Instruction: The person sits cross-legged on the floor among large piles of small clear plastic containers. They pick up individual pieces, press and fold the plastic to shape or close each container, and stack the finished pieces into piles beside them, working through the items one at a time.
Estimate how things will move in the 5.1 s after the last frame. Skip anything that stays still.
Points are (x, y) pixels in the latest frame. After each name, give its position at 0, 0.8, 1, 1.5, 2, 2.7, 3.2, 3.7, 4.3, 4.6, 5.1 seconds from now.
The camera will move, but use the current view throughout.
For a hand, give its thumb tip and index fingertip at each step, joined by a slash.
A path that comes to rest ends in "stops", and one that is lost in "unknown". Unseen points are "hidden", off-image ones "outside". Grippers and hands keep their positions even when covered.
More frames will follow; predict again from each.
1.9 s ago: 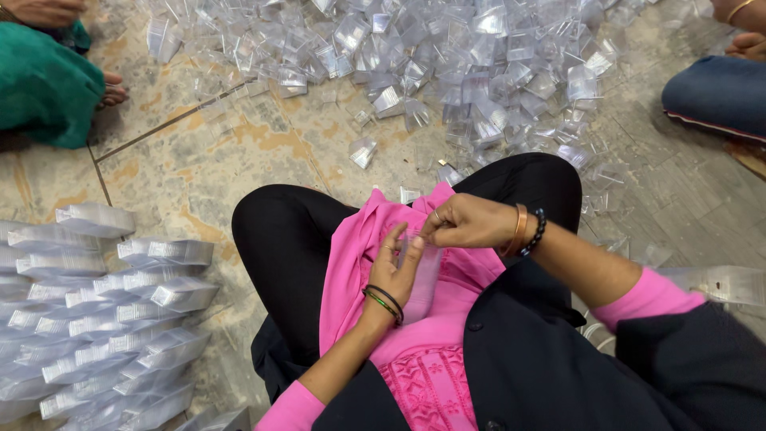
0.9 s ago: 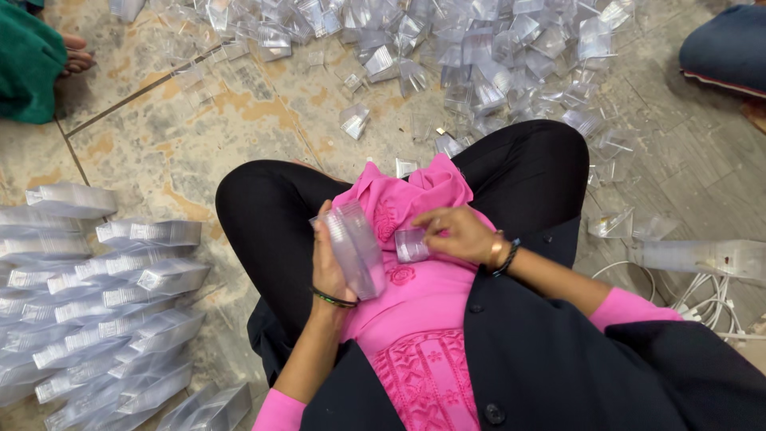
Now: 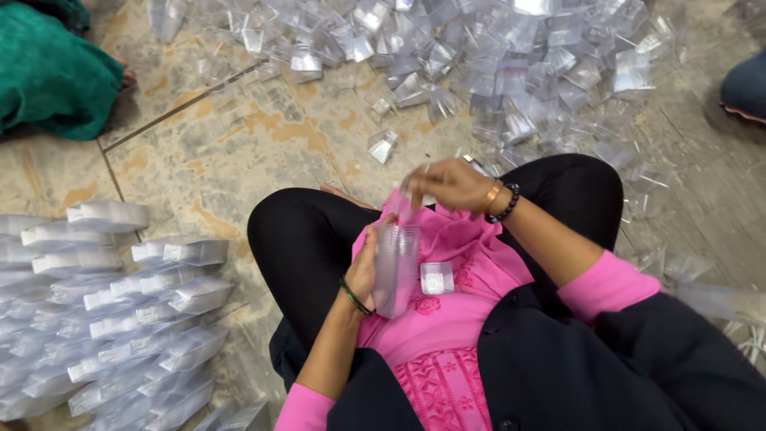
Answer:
tall stack of clear plastic cups: (395, 269) (397, 207) (387, 214) (242, 162) (208, 227) stops
stack of clear plastic cups: (383, 146) (383, 146) (383, 146) (383, 146) (383, 144) (389, 232) (398, 231) (403, 240) (404, 227) (404, 232) (402, 238)
left hand: (367, 226)/(395, 214) (342, 202)/(351, 171) (344, 194)/(359, 168) (253, 146)/(233, 133) (279, 179)/(250, 166) (366, 200)/(411, 209) (405, 232)/(403, 209) (418, 260)/(407, 220) (406, 246)/(400, 224) (414, 251)/(404, 222) (423, 254)/(407, 218)
right hand: (415, 187)/(408, 191) (406, 253)/(424, 193) (392, 269)/(407, 213) (433, 178)/(436, 167) (375, 125)/(379, 124) (435, 199)/(416, 191) (426, 233)/(415, 220) (435, 245)/(422, 238) (436, 241)/(430, 237) (438, 243)/(430, 238) (432, 254)/(426, 247)

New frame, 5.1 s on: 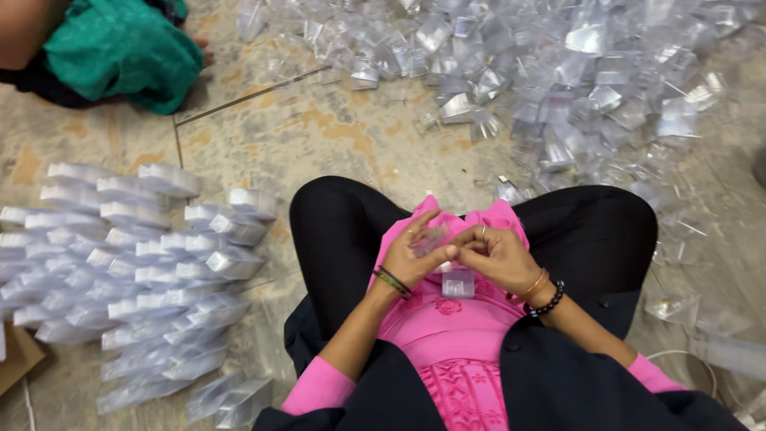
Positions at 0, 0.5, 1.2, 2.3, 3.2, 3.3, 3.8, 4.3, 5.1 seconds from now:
stack of clear plastic cups: (429, 239) (434, 238) (410, 247) (422, 257) hidden hidden hidden (426, 256) (427, 237)
left hand: (449, 251)/(438, 218) (448, 244)/(448, 239) (413, 224)/(421, 225) (422, 236)/(437, 234) (424, 254)/(429, 253) (438, 281)/(442, 275) (442, 292)/(441, 290) (417, 260)/(417, 255) (428, 207)/(437, 215)
right hand: (457, 253)/(452, 247) (468, 244)/(460, 239) (478, 233)/(467, 220) (492, 230)/(497, 198) (485, 261)/(483, 222) (493, 255)/(496, 218) (496, 267)/(500, 228) (474, 280)/(475, 240) (485, 209)/(480, 207)

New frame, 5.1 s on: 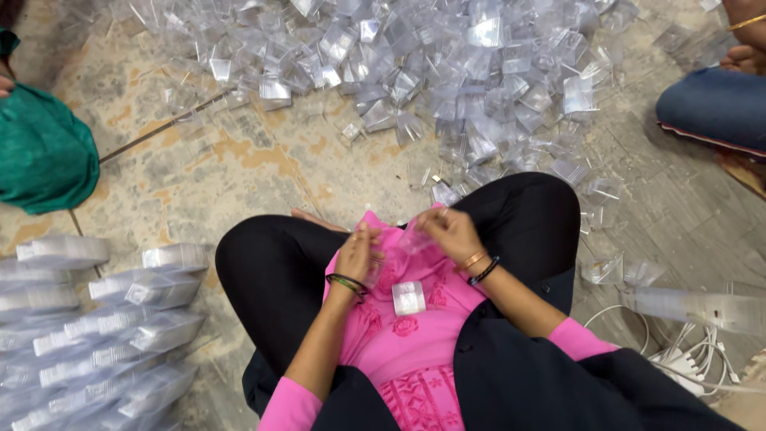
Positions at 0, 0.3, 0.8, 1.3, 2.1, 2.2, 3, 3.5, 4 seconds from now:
stack of clear plastic cups: (373, 257) (365, 221) (363, 210) (380, 218) (309, 167) (319, 169) (344, 177) (326, 170) (322, 179)
small clear plastic cup: (351, 132) (351, 132) (351, 132) (351, 132) (353, 132) (352, 134) (378, 166) (404, 187) hidden
left hand: (368, 227)/(379, 230) (363, 204)/(358, 187) (370, 211)/(361, 187) (384, 223)/(376, 200) (305, 136)/(308, 139) (308, 134)/(310, 139) (334, 150)/(349, 155) (318, 139)/(326, 147) (306, 150)/(321, 148)
right hand: (424, 219)/(419, 217) (420, 155)/(430, 143) (400, 188)/(408, 184) (401, 200)/(386, 211) (352, 131)/(346, 117) (346, 125)/(337, 115) (363, 137)/(364, 151) (405, 187)/(400, 179) (405, 287)/(407, 280)

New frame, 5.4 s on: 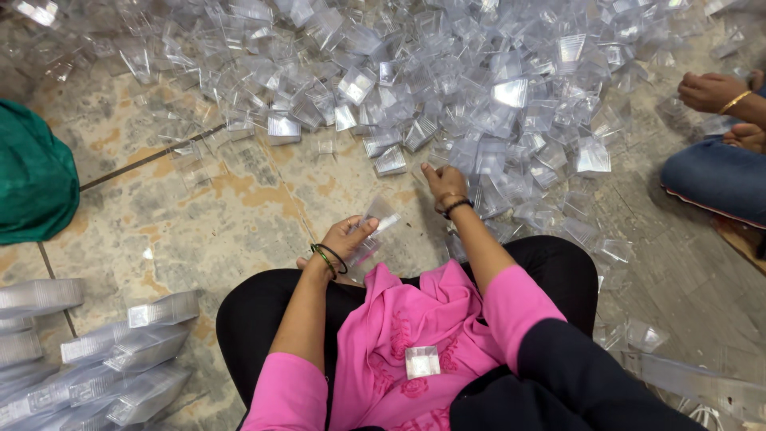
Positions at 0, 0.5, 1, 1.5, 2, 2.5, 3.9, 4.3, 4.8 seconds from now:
stack of clear plastic cups: (366, 239) (369, 244) (355, 234) (364, 246) (378, 244) (350, 235) (378, 252) (379, 253) (367, 254)
small clear plastic cup: (389, 162) (389, 162) (389, 162) (389, 209) hidden hidden hidden hidden hidden
small clear plastic cup: (420, 133) (420, 133) (420, 133) (420, 133) (420, 133) (415, 129) (400, 221) hidden hidden
left hand: (375, 221)/(379, 226) (384, 227)/(383, 238) (352, 198)/(359, 197) (363, 201)/(372, 217) (382, 223)/(378, 210) (332, 192)/(345, 196) (396, 231)/(394, 223) (385, 216)/(391, 214) (375, 208)/(380, 209)
right hand: (415, 159)/(425, 172) (397, 228)/(387, 216) (387, 163)/(392, 160) (388, 215)/(380, 203) (392, 219)/(386, 228) (412, 127)/(419, 112) (413, 238)/(411, 221) (401, 214)/(394, 208) (403, 195)/(416, 168)

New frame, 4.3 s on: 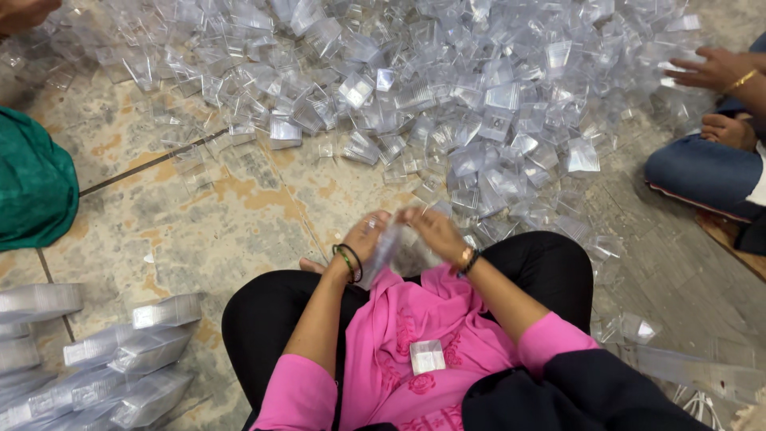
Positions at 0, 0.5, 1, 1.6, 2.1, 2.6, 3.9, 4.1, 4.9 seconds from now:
stack of clear plastic cups: (382, 251) (369, 253) (368, 253) (373, 252) (366, 232) (391, 226) (390, 331) (366, 337) (367, 333)
left hand: (387, 215)/(392, 213) (377, 207)/(381, 209) (374, 206)/(375, 211) (375, 205)/(386, 214) (370, 206)/(365, 205) (400, 239)/(380, 213) (403, 319)/(387, 285) (371, 322)/(359, 294) (372, 310)/(366, 290)
right hand: (403, 211)/(396, 206) (404, 194)/(416, 168) (411, 181)/(416, 175) (392, 196)/(391, 194) (376, 174)/(383, 145) (435, 198)/(414, 183) (478, 311)/(473, 306) (438, 371)/(431, 362) (429, 232)/(421, 227)

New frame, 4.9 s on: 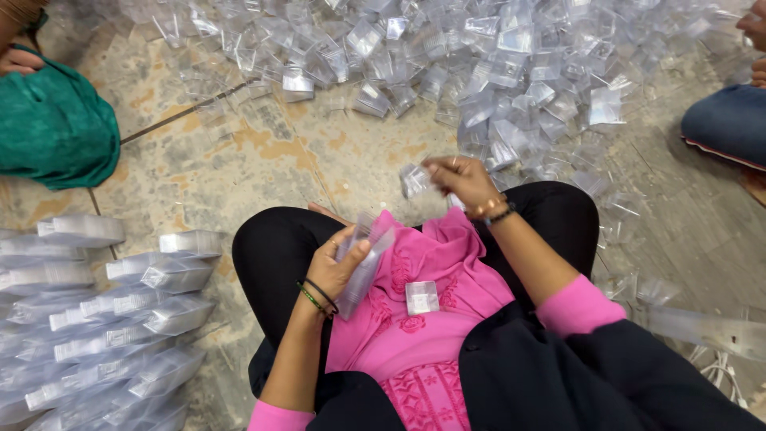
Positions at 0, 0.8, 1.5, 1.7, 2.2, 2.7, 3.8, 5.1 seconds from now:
stack of clear plastic cups: (361, 266) (387, 276) (370, 238) (378, 239) (379, 245) (372, 246) (363, 240) (600, 188)
small clear plastic cup: (416, 181) (421, 213) hidden hidden hidden hidden hidden hidden
left hand: (366, 243)/(364, 228) (392, 243)/(385, 217) (329, 219)/(330, 194) (315, 230)/(332, 204) (311, 229)/(325, 216) (327, 233)/(369, 210) (338, 207)/(371, 198) (421, 226)/(433, 179)
right hand: (427, 174)/(421, 171) (436, 230)/(427, 212) (397, 293)/(395, 246) (402, 291)/(410, 240) (410, 291)/(420, 255) (407, 293)/(396, 281) (439, 250)/(423, 227) (597, 169)/(638, 181)

